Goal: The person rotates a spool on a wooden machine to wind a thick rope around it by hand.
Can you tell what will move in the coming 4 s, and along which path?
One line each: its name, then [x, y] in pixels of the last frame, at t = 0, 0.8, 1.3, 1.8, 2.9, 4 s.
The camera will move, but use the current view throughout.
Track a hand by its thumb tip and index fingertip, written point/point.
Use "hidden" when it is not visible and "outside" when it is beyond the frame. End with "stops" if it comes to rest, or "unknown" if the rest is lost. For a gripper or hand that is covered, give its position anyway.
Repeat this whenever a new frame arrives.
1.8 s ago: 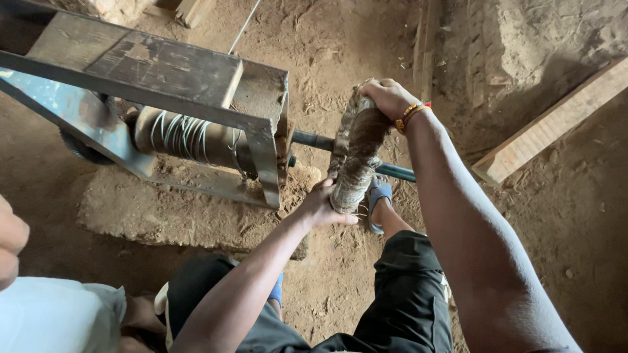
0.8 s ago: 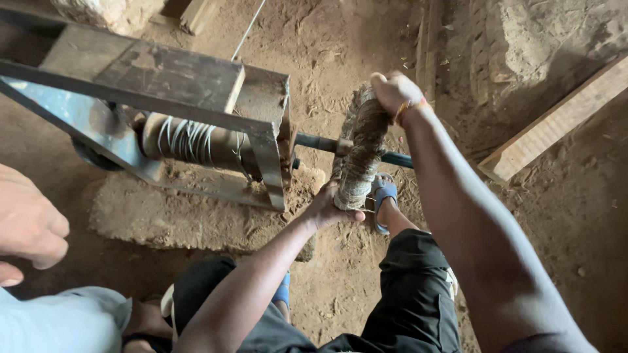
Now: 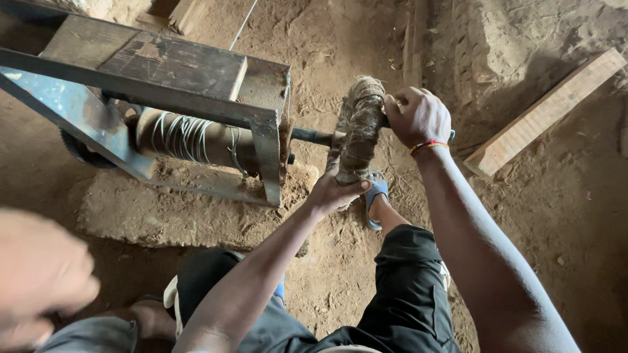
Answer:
left hand: [367, 189]/[364, 179] [352, 219]/[353, 184] [357, 205]/[355, 184] [365, 193]/[361, 171] [363, 215]/[359, 187] [374, 185]/[362, 177]
right hand: [387, 97]/[397, 101] [386, 83]/[396, 90] [386, 75]/[396, 82] [386, 73]/[395, 79] [388, 70]/[395, 77] [390, 84]/[395, 90]

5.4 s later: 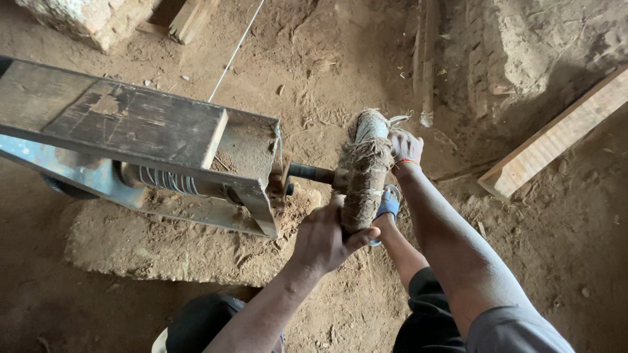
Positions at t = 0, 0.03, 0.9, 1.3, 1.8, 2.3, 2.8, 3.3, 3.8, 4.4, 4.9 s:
rope-wrapped hand wheel with crank handle: [365, 174] [365, 173] [364, 176] [361, 177] [353, 178] [353, 171] [353, 174] [351, 176] [357, 177] [353, 177] [351, 189]
left hand: [373, 235]/[347, 215] [373, 234]/[346, 215] [388, 186]/[346, 140] [391, 163]/[350, 125] [380, 142]/[354, 118] [373, 242]/[335, 178] [365, 254]/[338, 190] [346, 271]/[341, 237] [356, 265]/[358, 231] [360, 238]/[362, 218] [370, 228]/[373, 212]
right hand: [388, 141]/[390, 143] [388, 141]/[389, 142] [377, 162]/[380, 167] [373, 168]/[376, 171] [365, 187]/[372, 184] [358, 197]/[364, 196] [357, 195]/[363, 196] [355, 209]/[362, 210] [355, 215]/[361, 219] [358, 230]/[364, 237] [333, 185]/[367, 136]

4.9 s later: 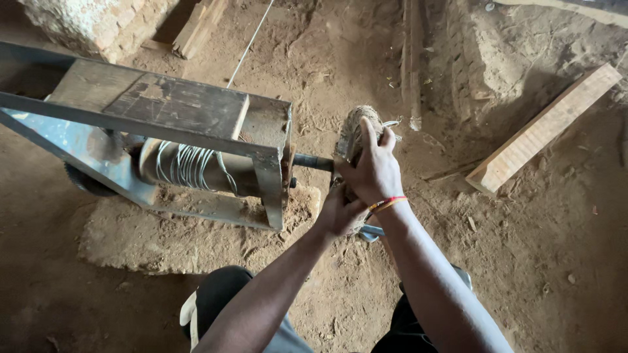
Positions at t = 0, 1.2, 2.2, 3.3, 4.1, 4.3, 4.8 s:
left hand: [374, 197]/[375, 187] [354, 238]/[330, 195] [360, 222]/[357, 211] [358, 200]/[358, 202] [364, 171]/[367, 175] [362, 201]/[355, 190] [357, 238]/[340, 197]
right hand: [339, 163]/[368, 117] [346, 146]/[355, 105] [346, 121]/[347, 118] [350, 147]/[374, 100] [351, 137]/[367, 101] stops

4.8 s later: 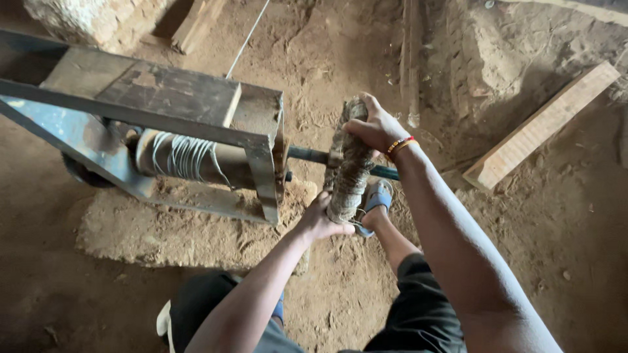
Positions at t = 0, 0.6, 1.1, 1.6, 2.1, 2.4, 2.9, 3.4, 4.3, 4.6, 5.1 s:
rope-wrapped hand wheel with crank handle: [350, 161] [353, 158] [353, 159] [356, 157] [355, 159] [354, 160] [358, 156] [357, 157] [364, 154] [360, 161] [363, 163]
left hand: [354, 234]/[339, 193] [365, 224]/[354, 198] [345, 205]/[336, 179] [349, 196]/[345, 174] [355, 195]/[348, 177] [359, 236]/[348, 198] [367, 220]/[352, 201] [357, 227]/[351, 208] [373, 205]/[353, 198] [357, 236]/[349, 210] [366, 217]/[356, 210]
right hand: [349, 130]/[364, 96] [348, 108]/[347, 111] [353, 101]/[351, 108] [383, 106]/[396, 112] [380, 94]/[392, 103] [379, 92]/[389, 101] [377, 89]/[387, 99] [373, 91]/[384, 100] [375, 105]/[379, 105] [375, 105]/[378, 104] [382, 121]/[383, 123]

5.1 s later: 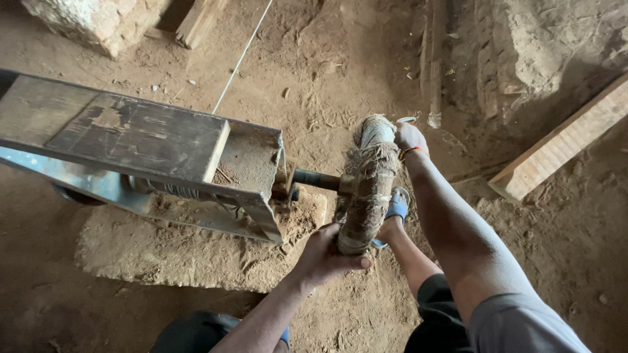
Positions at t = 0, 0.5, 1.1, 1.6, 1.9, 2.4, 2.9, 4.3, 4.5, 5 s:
rope-wrapped hand wheel with crank handle: [368, 183] [370, 180] [365, 183] [358, 183] [358, 183] [354, 184] [356, 187] [355, 190] [352, 201] [349, 204]
left hand: [366, 264]/[357, 246] [376, 242]/[364, 239] [372, 216]/[367, 218] [368, 222]/[369, 200] [372, 260]/[360, 218] [347, 280]/[346, 247] [349, 276]/[345, 235] [352, 254]/[357, 231] [356, 254]/[349, 246] [359, 245]/[357, 245]
right hand: [392, 129]/[394, 131] [383, 154]/[386, 156] [375, 193]/[377, 178] [369, 202]/[371, 194] [364, 211]/[367, 198] [355, 234]/[362, 219] [357, 235]/[360, 233] [378, 240]/[384, 222] [342, 211]/[378, 168] [342, 173]/[344, 148]

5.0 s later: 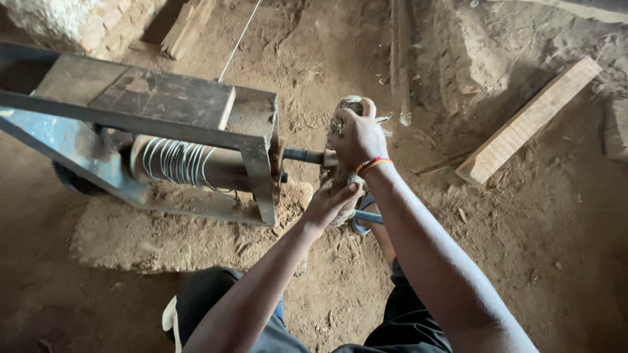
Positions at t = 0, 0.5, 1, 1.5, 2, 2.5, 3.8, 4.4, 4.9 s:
left hand: [355, 190]/[352, 199] [351, 223]/[345, 199] [355, 210]/[349, 199] [360, 193]/[352, 189] [347, 204]/[345, 190] [354, 202]/[351, 195] [348, 236]/[322, 188] [355, 227]/[338, 190] [344, 215]/[344, 196]
right hand: [336, 136]/[337, 114] [340, 129]/[336, 114] [344, 116]/[335, 108] [340, 114]/[331, 107] [338, 114]/[329, 108] [337, 151]/[367, 108] [341, 117]/[349, 97] [344, 108]/[342, 111] [340, 105]/[343, 113]

